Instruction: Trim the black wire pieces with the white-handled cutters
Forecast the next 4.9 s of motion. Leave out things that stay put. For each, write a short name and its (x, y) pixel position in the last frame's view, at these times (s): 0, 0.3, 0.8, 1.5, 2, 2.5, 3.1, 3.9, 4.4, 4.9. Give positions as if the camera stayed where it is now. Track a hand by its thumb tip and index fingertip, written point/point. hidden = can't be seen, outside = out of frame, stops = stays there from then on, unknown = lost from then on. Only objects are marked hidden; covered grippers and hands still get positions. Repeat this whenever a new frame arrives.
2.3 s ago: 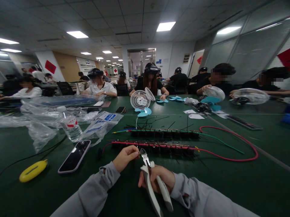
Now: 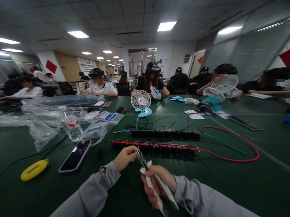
right hand: (148, 173)/(145, 181) (148, 173)/(145, 181) (147, 175)/(145, 183) (150, 174)/(139, 191) (149, 173)/(140, 191) (148, 172)/(143, 189) (147, 173)/(145, 183) (147, 175)/(146, 184) (146, 175)/(145, 184) (148, 174)/(144, 190)

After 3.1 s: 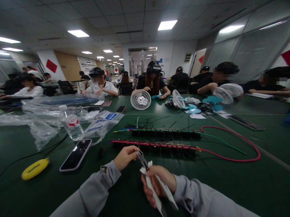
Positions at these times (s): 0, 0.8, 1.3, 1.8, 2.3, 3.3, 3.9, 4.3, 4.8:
right hand: (148, 173)/(146, 183) (147, 174)/(146, 183) (147, 175)/(146, 183) (149, 174)/(145, 190) (152, 172)/(136, 187) (151, 171)/(146, 185) (151, 171)/(142, 187) (147, 169)/(146, 183) (145, 172)/(145, 182)

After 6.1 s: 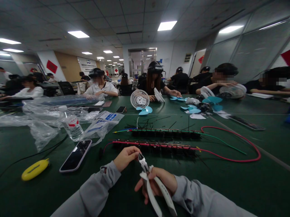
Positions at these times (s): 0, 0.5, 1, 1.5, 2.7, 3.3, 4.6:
right hand: (150, 174)/(136, 189) (149, 172)/(136, 188) (148, 170)/(138, 189) (149, 171)/(145, 187) (145, 176)/(146, 187) (144, 176)/(146, 189) (149, 179)/(138, 194)

